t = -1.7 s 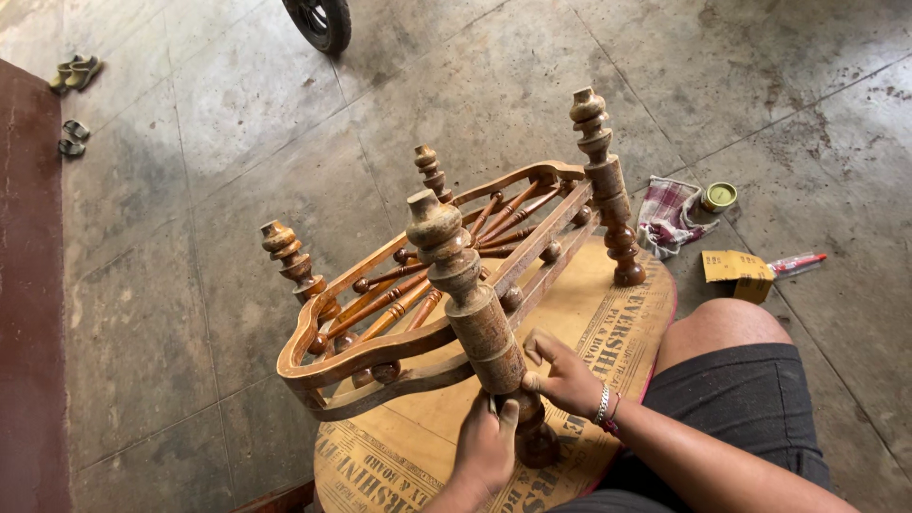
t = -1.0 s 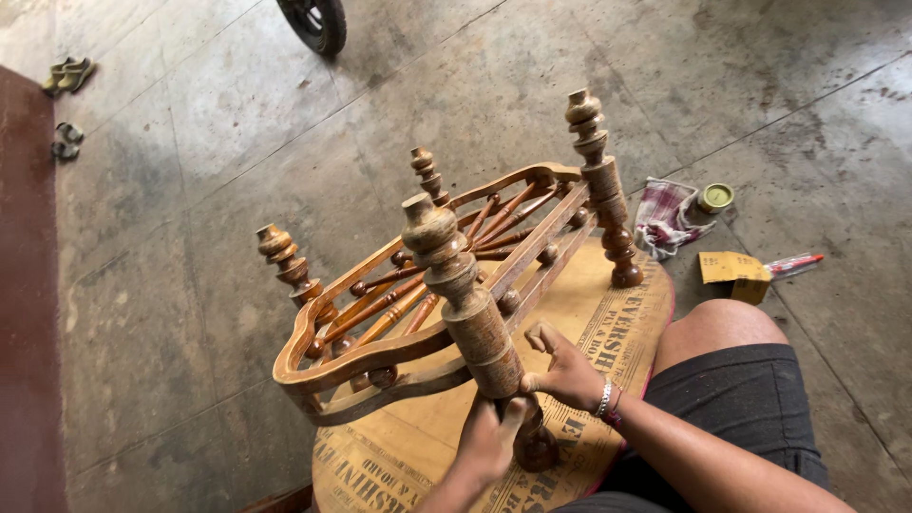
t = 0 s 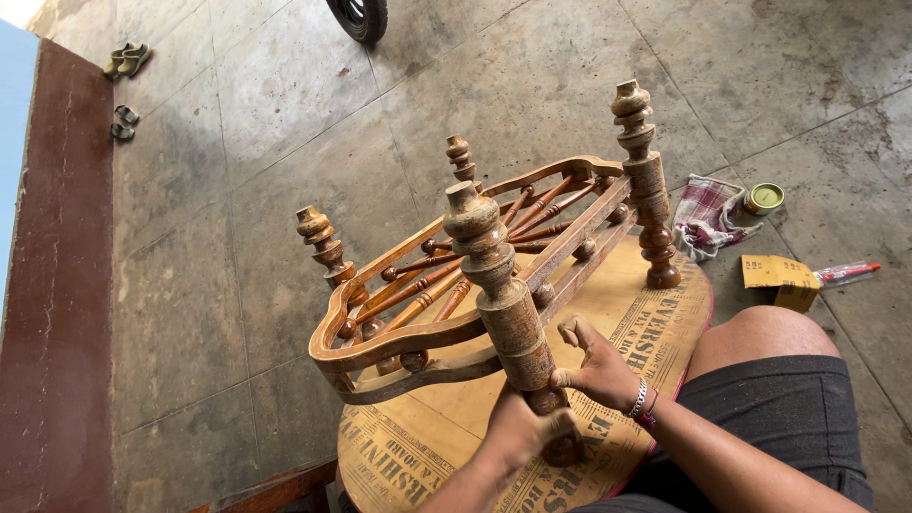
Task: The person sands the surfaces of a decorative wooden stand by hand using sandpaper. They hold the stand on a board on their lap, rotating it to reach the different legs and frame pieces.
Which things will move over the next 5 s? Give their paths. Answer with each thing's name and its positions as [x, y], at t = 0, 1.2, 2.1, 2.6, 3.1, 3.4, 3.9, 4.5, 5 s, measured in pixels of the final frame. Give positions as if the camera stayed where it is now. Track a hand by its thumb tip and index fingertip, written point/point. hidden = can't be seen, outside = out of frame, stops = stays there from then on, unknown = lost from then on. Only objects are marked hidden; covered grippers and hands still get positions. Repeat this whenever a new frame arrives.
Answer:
left hand: [576, 419]/[555, 380] [579, 410]/[558, 385] [586, 453]/[527, 379] [555, 410]/[543, 396] [528, 396]/[527, 374] [530, 399]/[546, 376] [553, 396]/[551, 385] [532, 390]/[543, 379] [547, 395]/[545, 367]

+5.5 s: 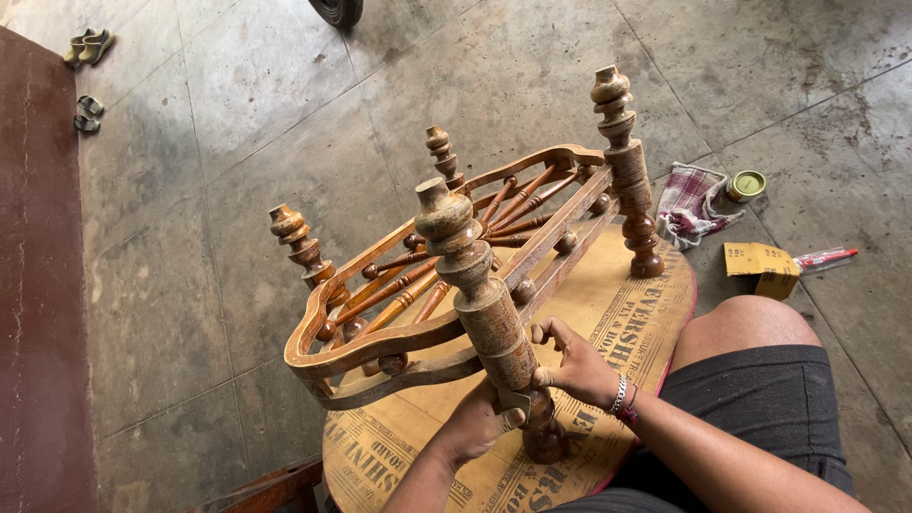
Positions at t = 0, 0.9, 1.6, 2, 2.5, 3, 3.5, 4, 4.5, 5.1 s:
folded piece of sandpaper: [514, 405] [528, 407] [522, 399] [532, 403] [541, 407] [531, 410] [525, 411] [546, 406] [525, 398] [549, 399]
wooden stand with turned legs: [477, 284] [476, 285] [473, 283] [481, 284] [480, 281] [481, 285] [482, 290] [480, 289] [465, 283] [451, 294]
left hand: [526, 413]/[528, 375] [551, 409]/[536, 374] [556, 396]/[541, 379] [535, 419]/[555, 369] [550, 390]/[540, 372] [542, 388]/[542, 368] [533, 407]/[547, 385] [551, 380]/[546, 383] [508, 396]/[523, 364] [535, 426]/[527, 370]
right hand: [532, 382]/[538, 342] [533, 382]/[526, 348] [530, 381]/[523, 349] [533, 380]/[526, 347] [533, 382]/[526, 339] [536, 381]/[527, 339] [586, 324]/[550, 333] [562, 323]/[560, 330] [524, 423]/[538, 379] [561, 354]/[574, 354]

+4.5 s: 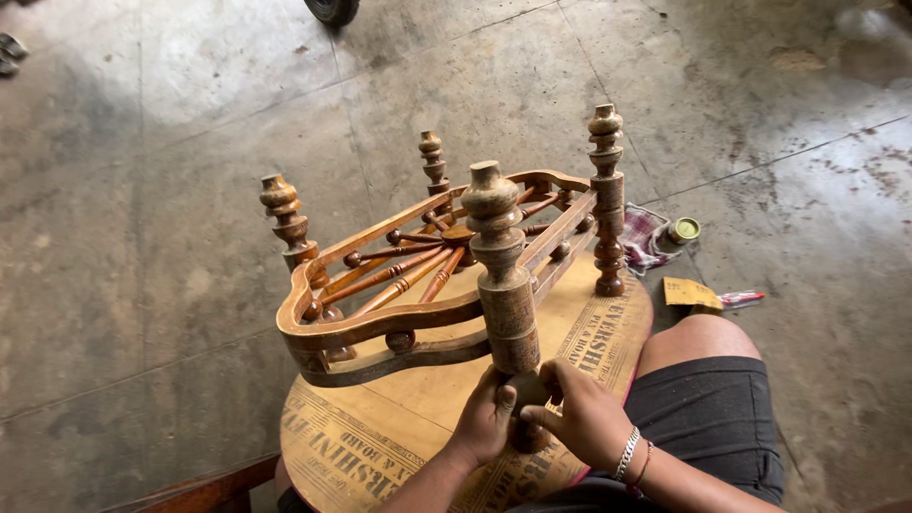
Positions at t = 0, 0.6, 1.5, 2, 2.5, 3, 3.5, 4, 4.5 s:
folded piece of sandpaper: [527, 389] [542, 394] hidden hidden hidden hidden [556, 394] hidden hidden
wooden stand with turned legs: [473, 276] [460, 285] [464, 282] [466, 281] [467, 282] [467, 282] [473, 288] [476, 295] [477, 299]
left hand: [514, 385]/[520, 360] [541, 413]/[529, 362] [478, 362]/[520, 358] [473, 365]/[516, 358] [483, 361]/[524, 361] [475, 363]/[511, 361] [479, 369]/[504, 363] [485, 366]/[505, 366] [480, 365]/[496, 357]
right hand: [527, 412]/[541, 370] [549, 355]/[561, 355] [573, 365]/[529, 359] [502, 380]/[505, 375] [480, 419]/[508, 359] [502, 391]/[513, 372] [537, 396]/[551, 380] [512, 425]/[529, 369] [525, 426]/[528, 386]

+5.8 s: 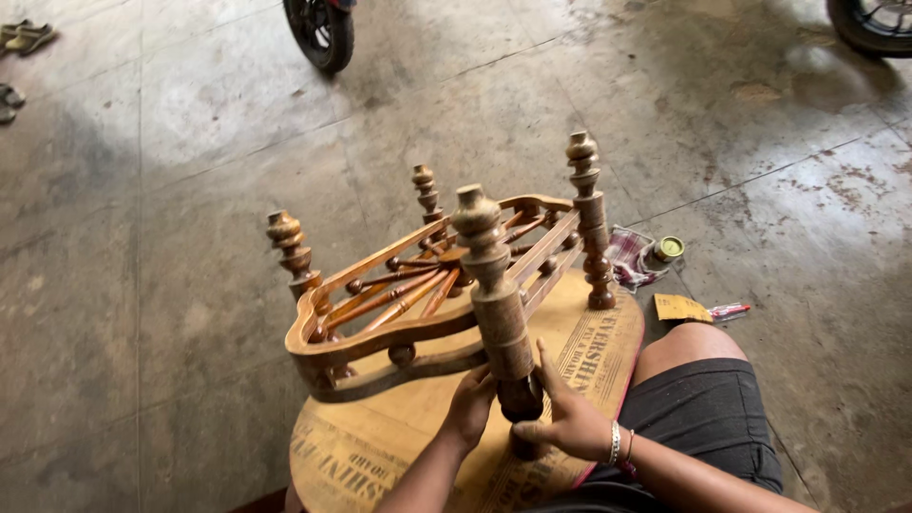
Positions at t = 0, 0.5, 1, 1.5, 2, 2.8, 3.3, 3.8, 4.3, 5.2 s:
folded piece of sandpaper: [529, 388] [538, 382] [482, 393] [504, 397] [513, 398] [529, 393] [534, 389] [524, 392] [529, 400] [523, 403]
left hand: [504, 369]/[520, 365] [509, 361]/[523, 359] [485, 378]/[485, 388] [504, 381]/[506, 365] [493, 382]/[495, 374] [530, 380]/[513, 367] [539, 367]/[527, 367] [534, 391]/[536, 375] [541, 382]/[537, 368] [539, 387]/[518, 376]
right hand: [519, 428]/[541, 337] [544, 388]/[534, 365] [529, 375]/[517, 368] [529, 376]/[515, 371] [532, 378]/[520, 377] [531, 377]/[521, 373] [527, 376]/[543, 375] [544, 347]/[544, 369] [542, 351]/[535, 366] [537, 354]/[538, 365]

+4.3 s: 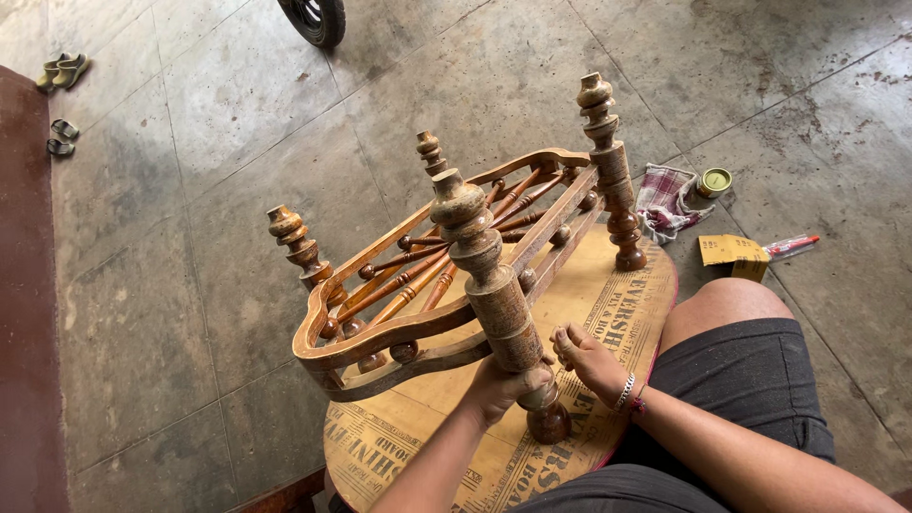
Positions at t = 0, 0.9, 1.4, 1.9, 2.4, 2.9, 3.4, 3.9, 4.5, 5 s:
folded piece of sandpaper: [536, 393] [531, 395] [537, 394] [550, 381] [552, 359] [542, 363] [569, 373] [575, 356] stops
wooden stand with turned legs: [482, 276] [471, 279] [471, 269] [471, 269] [471, 269] [471, 269] [462, 266] [464, 261] [472, 261] [471, 263]
left hand: [547, 373]/[544, 357] [545, 379]/[527, 365] [528, 410]/[519, 404] [543, 415]/[507, 370] [532, 357]/[544, 339] [531, 379]/[530, 336] [498, 334]/[498, 325] [513, 334]/[537, 339] [497, 321]/[513, 310] [491, 318]/[509, 310]
right hand: [558, 330]/[553, 346] [547, 339]/[552, 348] [550, 391]/[559, 380] [556, 363]/[556, 361] [548, 363]/[550, 347] [553, 357]/[549, 335] [580, 361]/[568, 354] [567, 357]/[572, 354] [566, 359]/[565, 359] [565, 357]/[568, 361]

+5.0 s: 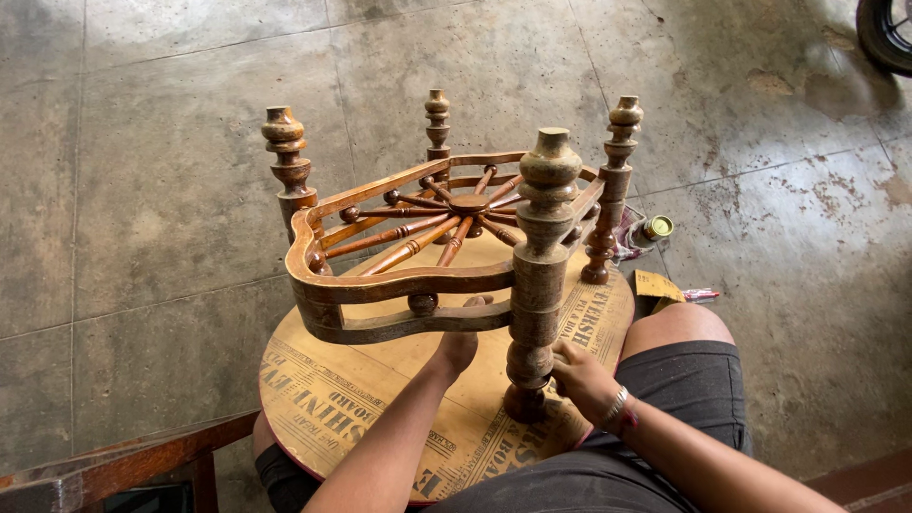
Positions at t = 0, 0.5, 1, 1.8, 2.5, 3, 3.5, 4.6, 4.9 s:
folded piece of sandpaper: [554, 359] [553, 354] [553, 356] [553, 370] [553, 377] [601, 346] [501, 420] [496, 404] [496, 386]
wooden stand with turned legs: [467, 247] [469, 245] [470, 243] [470, 249] [469, 247] [473, 258] [473, 258] [473, 258] [484, 264]
right hand: [543, 357]/[541, 361] [541, 352]/[532, 350] [539, 354]/[527, 348] [546, 363]/[543, 372] [543, 375]/[546, 387] [590, 340]/[586, 349] [516, 435]/[519, 441] [541, 345]/[544, 358] [524, 360]/[507, 356]

